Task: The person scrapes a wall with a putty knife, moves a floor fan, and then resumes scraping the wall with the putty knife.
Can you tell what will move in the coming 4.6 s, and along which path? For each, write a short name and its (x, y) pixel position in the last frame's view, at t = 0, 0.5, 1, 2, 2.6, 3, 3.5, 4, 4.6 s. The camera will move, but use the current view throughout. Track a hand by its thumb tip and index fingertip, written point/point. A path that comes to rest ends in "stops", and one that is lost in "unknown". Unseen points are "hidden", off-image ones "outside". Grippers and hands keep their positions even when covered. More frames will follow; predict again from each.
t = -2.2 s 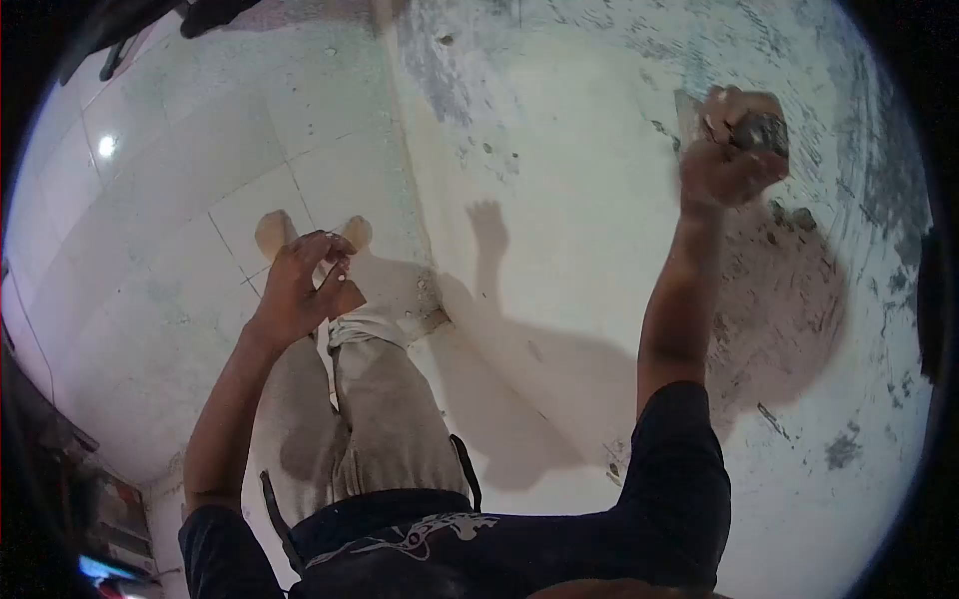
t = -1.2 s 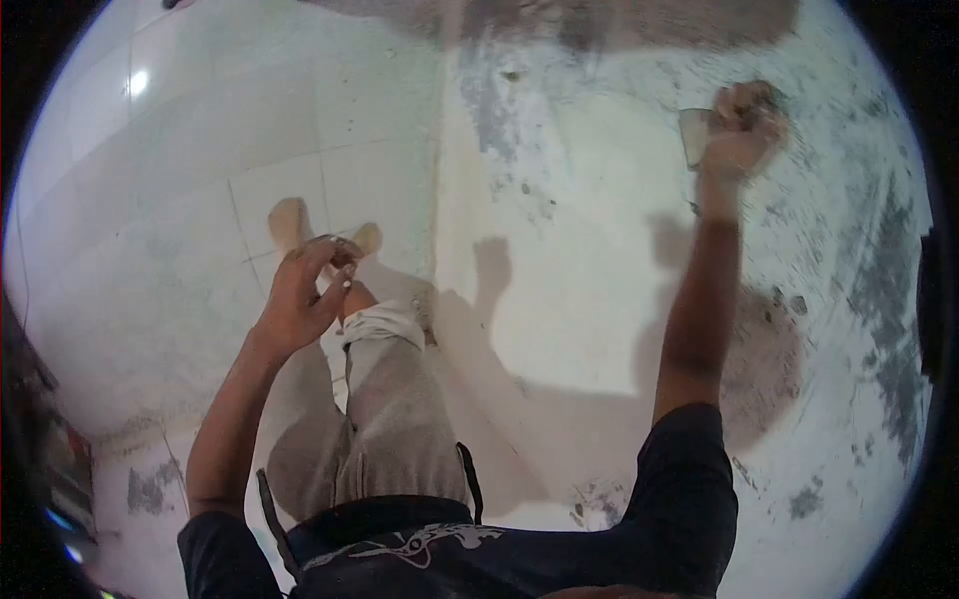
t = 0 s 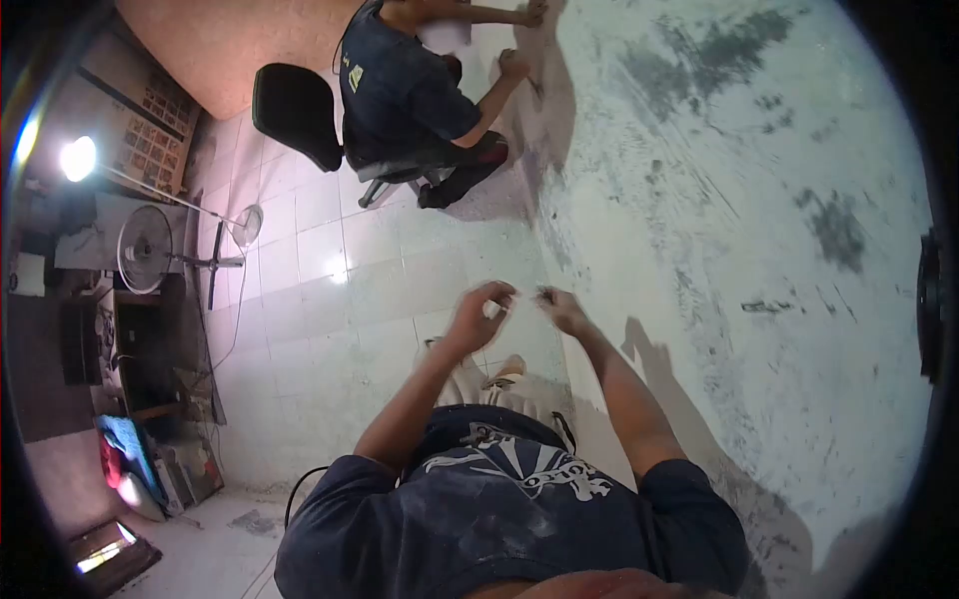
putty knife with dark handle: (545, 299) (567, 342) (582, 375) (468, 257) (282, 240) (148, 234) (149, 240) (150, 246) (142, 381)
left hand: (506, 311)/(515, 297) (523, 369)/(533, 359) (436, 336)/(441, 325) (230, 347)/(228, 340) (133, 313)/(132, 309) (108, 336)/(108, 334) (100, 287)/(100, 284) (126, 260)/(126, 255) (130, 256)/(131, 251)
right hand: (536, 302)/(539, 299) (563, 453)/(566, 457) (569, 367)/(573, 368) (448, 253)/(460, 253) (271, 243)/(276, 241) (144, 236)/(146, 237) (217, 297)/(218, 300) (149, 237)/(152, 239) (145, 372)/(145, 375)

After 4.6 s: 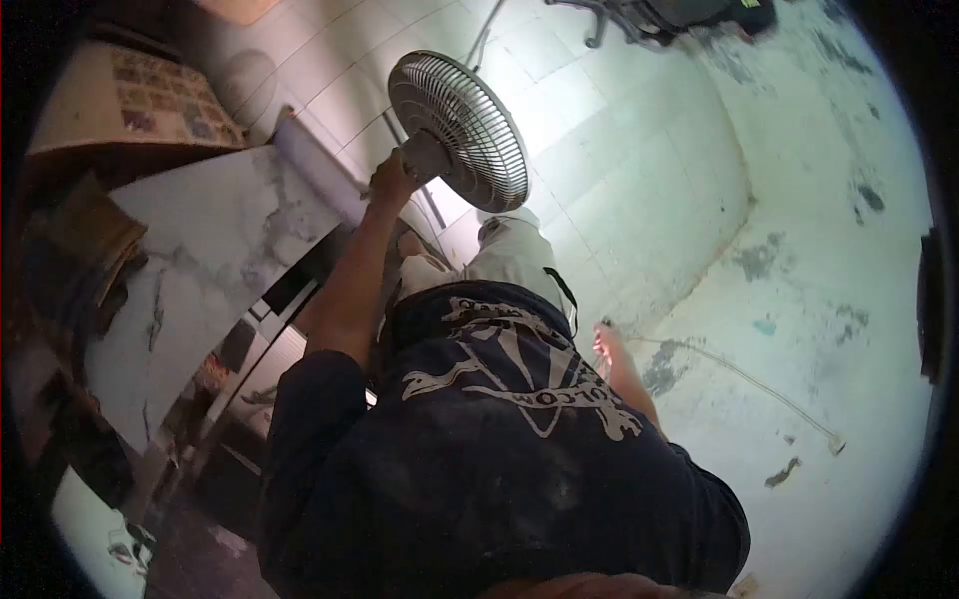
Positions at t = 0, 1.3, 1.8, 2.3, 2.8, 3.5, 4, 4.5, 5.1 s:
putty knife with dark handle: (602, 338) (549, 378) (555, 384) (554, 445) (603, 390) (576, 400) (576, 396) (570, 407) (584, 412)
gray pedestal floor fan: (450, 138) (452, 145) (453, 147) (451, 149) (445, 167) (525, 177) (595, 176) (622, 190) (628, 188)
left hand: (417, 168)/(404, 160) (408, 176)/(410, 155) (411, 162)/(420, 130) (438, 173)/(441, 133) (447, 190)/(441, 150) (539, 205)/(535, 164) (604, 214)/(590, 184) (633, 224)/(615, 183) (630, 215)/(606, 179)
right hand: (596, 322)/(597, 327) (563, 361)/(560, 367) (566, 360)/(562, 367) (562, 423)/(559, 428) (610, 367)/(605, 374) (588, 377)/(582, 385) (586, 377)/(582, 381) (583, 388)/(580, 394) (601, 393)/(596, 400)

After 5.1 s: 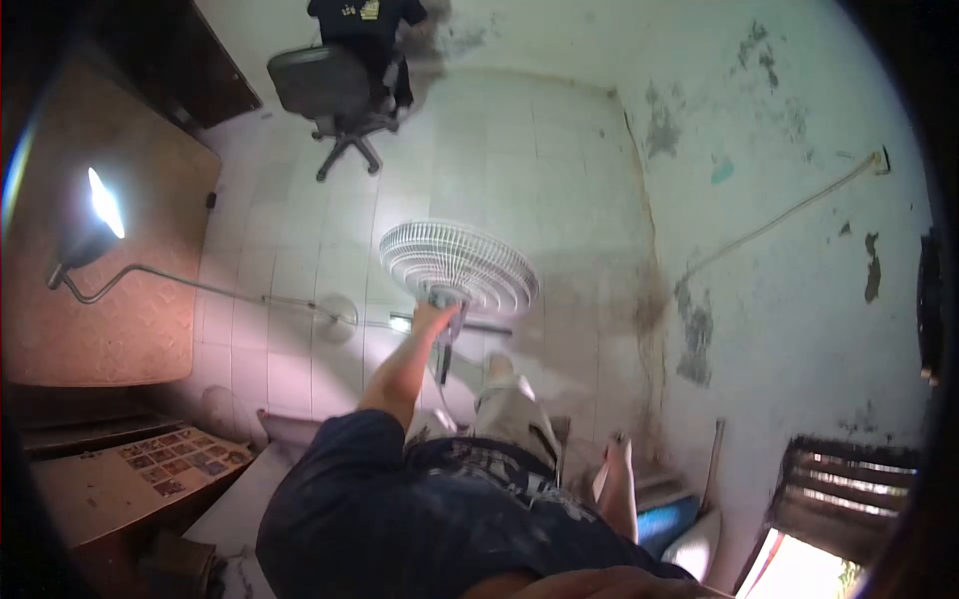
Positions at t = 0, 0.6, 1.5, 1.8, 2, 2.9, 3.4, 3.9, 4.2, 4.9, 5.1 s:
putty knife with dark handle: (608, 461) (648, 443) (698, 415) (701, 386) (701, 370) (705, 409) (708, 403) (697, 360) (699, 394) stops
gray pedestal floor fan: (454, 279) (461, 282) (461, 282) (465, 281) (469, 278) (478, 274) (483, 275) (512, 276) stops
left hand: (459, 307)/(425, 300) (418, 392)/(410, 386) (443, 316)/(434, 331) (452, 309)/(443, 314) (456, 307)/(450, 311) (482, 304)/(468, 316) (490, 308)/(485, 312) (525, 309)/(520, 313) (529, 310)/(520, 323) (545, 320)/(511, 326) (547, 321)/(515, 326)
right hand: (611, 433)/(610, 443) (543, 512)/(542, 519) (694, 398)/(695, 404) (697, 372)/(697, 378) (697, 356)/(696, 362) (699, 397)/(699, 400) (702, 391)/(701, 395) (695, 351)/(694, 355) (693, 382)/(693, 387) stops

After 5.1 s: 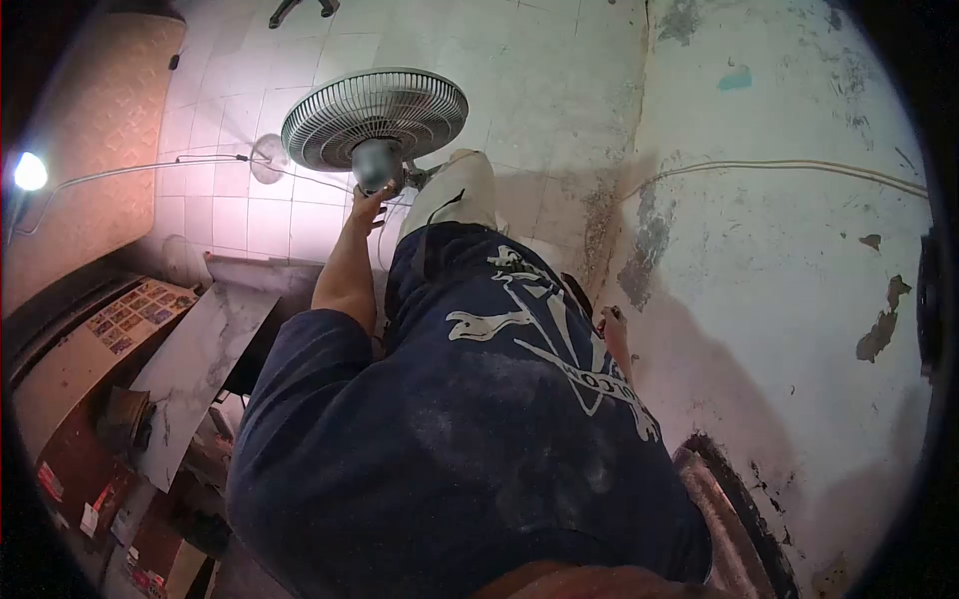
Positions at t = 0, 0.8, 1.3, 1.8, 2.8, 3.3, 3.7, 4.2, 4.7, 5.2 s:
putty knife with dark handle: (608, 320) (616, 301) (612, 305) (605, 310) (635, 227) (699, 116) outside hidden hidden hidden
gray pedestal floor fan: (375, 129) (386, 126) (405, 122) (407, 122) (406, 123) (405, 146) hidden hidden hidden hidden
left hand: (397, 183)/(373, 183) (403, 180)/(382, 180) (417, 179)/(390, 179) (427, 178)/(401, 178) (427, 181)/(403, 176) (421, 198)/(397, 186) (462, 165)/(440, 173) outside outside outside
right hand: (607, 307)/(604, 311) (613, 284)/(610, 290) (609, 290)/(606, 295) (603, 294)/(600, 303) (628, 211)/(627, 220) (689, 98)/(692, 109) (692, 74)/(696, 79) unknown

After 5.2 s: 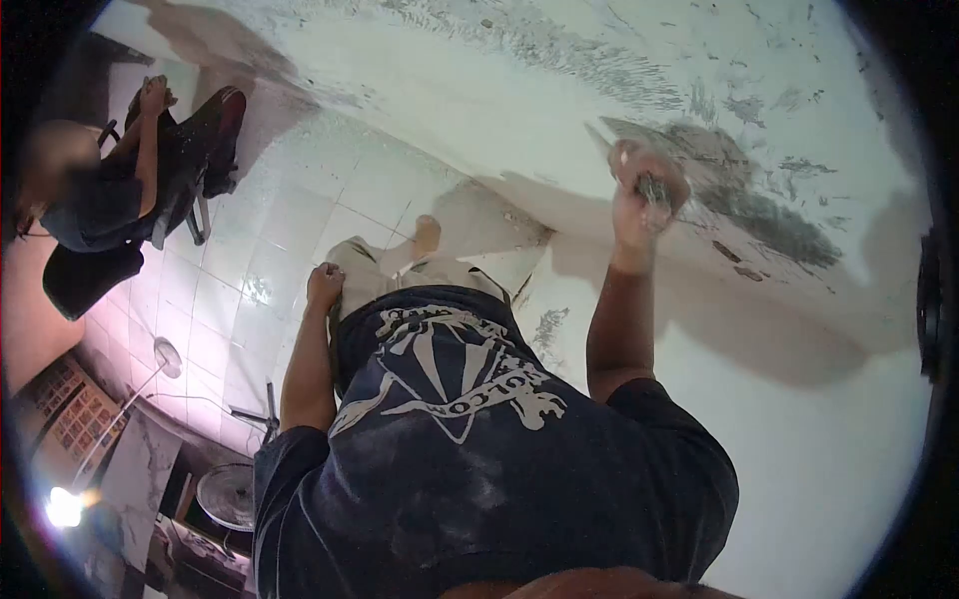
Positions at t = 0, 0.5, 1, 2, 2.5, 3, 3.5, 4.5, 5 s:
putty knife with dark handle: (629, 165) (655, 168) (628, 160) (602, 152) (573, 131) (537, 122) (492, 109) (459, 114) (436, 105)
left hand: (339, 268)/(335, 265) (323, 272)/(320, 271) (323, 294)/(320, 292) (335, 281)/(330, 279) (336, 290)/(332, 288) (335, 292)/(333, 290) (338, 293)/(334, 293) stops
right hand: (664, 223)/(633, 180) (607, 225)/(642, 205) (572, 187)/(614, 187) (525, 193)/(564, 191) (491, 197)/(529, 191) (460, 160)/(494, 160) (426, 120)/(460, 131) (395, 126)/(428, 131) (370, 115)/(403, 117)

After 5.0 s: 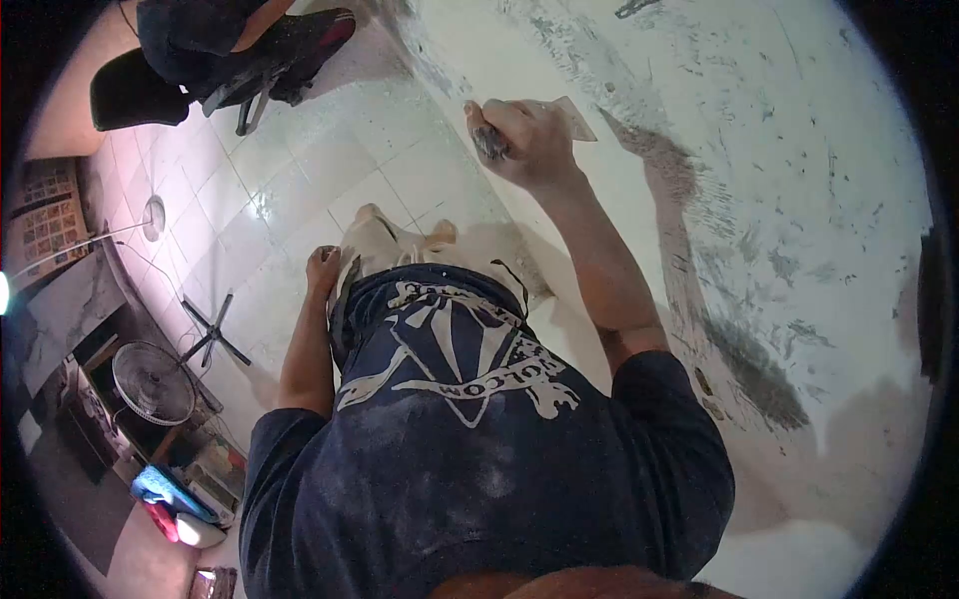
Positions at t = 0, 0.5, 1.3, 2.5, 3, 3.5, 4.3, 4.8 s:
putty knife with dark handle: (539, 129) (533, 116) (536, 106) (501, 78) (550, 78) (528, 78) (508, 63) (553, 59)
left hand: (337, 249)/(335, 249) (334, 248)/(332, 249) (333, 253)/(332, 254) (329, 258)/(329, 260) (326, 262)/(326, 263) (354, 254)/(352, 255) (349, 266)/(351, 261) (352, 264)/(355, 262)
right hand: (481, 105)/(506, 123) (477, 87)/(499, 107) (474, 91)/(492, 100) (445, 62)/(461, 69) (510, 55)/(524, 75) (550, 43)/(562, 58) (506, 40)/(512, 41) (529, 44)/(542, 40)

